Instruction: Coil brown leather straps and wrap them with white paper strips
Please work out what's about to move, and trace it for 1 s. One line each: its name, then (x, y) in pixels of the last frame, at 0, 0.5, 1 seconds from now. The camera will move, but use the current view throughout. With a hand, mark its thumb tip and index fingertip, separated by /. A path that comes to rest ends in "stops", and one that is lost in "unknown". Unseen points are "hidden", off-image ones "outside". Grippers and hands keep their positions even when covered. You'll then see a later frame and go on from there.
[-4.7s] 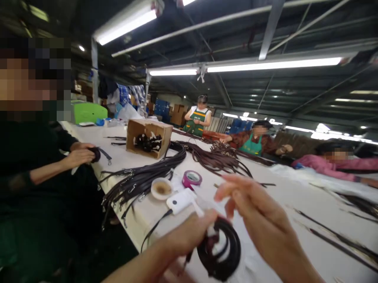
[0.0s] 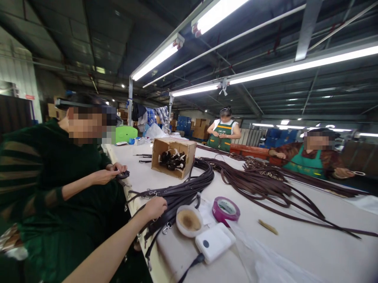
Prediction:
dark brown leather strap with metal clasp: hidden (168, 205) (177, 225)
left hand: (170, 209)/(168, 206) (173, 206)/(171, 204) (188, 202)/(191, 204)

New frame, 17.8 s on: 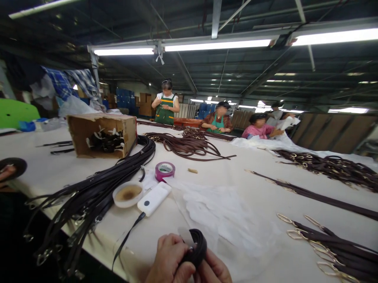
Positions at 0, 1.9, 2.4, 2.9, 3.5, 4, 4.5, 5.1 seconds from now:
dark brown leather strap with metal clasp: (196, 248) (190, 241) (195, 258) (195, 260) (193, 257) (192, 252) (192, 255) (191, 252)
white paper strip: hidden hidden hidden hidden (208, 263) (206, 255) stops
left hand: (194, 269)/(192, 269) (190, 247)/(189, 251) (190, 270)/(198, 267) (199, 279)/(205, 269) (200, 281)/(203, 275) (202, 277)/(207, 268) (202, 278)/(209, 269) (201, 271)/(207, 265)

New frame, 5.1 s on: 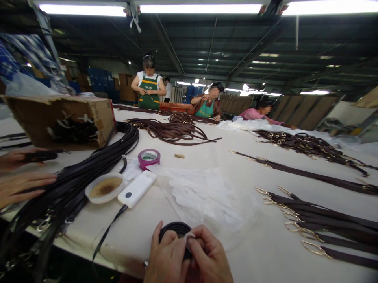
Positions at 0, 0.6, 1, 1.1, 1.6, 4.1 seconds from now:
white paper strip: (190, 238) (192, 244) (190, 245) (190, 244) (192, 246) hidden
left hand: (186, 255)/(192, 248) (181, 257)/(189, 253) (181, 258)/(186, 259) (184, 257)/(186, 260) (184, 252)/(188, 262) unknown
right hand: (188, 233)/(188, 243) (189, 237)/(192, 245) (189, 241)/(190, 244) (188, 240)/(192, 241) (186, 241)/(189, 242) unknown

